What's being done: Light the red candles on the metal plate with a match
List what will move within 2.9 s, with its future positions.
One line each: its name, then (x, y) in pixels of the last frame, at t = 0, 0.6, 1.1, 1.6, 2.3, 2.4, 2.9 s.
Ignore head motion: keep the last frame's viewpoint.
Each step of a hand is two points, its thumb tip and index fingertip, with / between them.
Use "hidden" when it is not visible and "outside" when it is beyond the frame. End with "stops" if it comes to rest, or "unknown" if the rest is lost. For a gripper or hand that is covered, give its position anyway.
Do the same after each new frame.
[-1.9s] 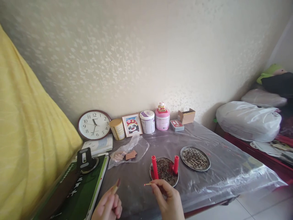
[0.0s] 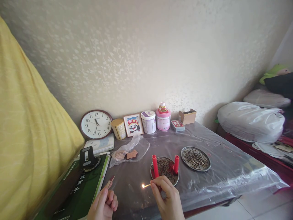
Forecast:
wooden matchstick: (148, 185) (148, 185) (148, 180) (155, 165) (161, 155) stops
left hand: (108, 185)/(113, 181) (109, 185)/(113, 187) (109, 185)/(113, 182) (109, 185)/(109, 196) (109, 184)/(113, 184) (110, 185)/(113, 186) (109, 184)/(113, 187)
right hand: (153, 183)/(150, 187) (154, 183)/(150, 185) (153, 179)/(149, 181) (162, 165)/(159, 165) (166, 157)/(165, 157) stops

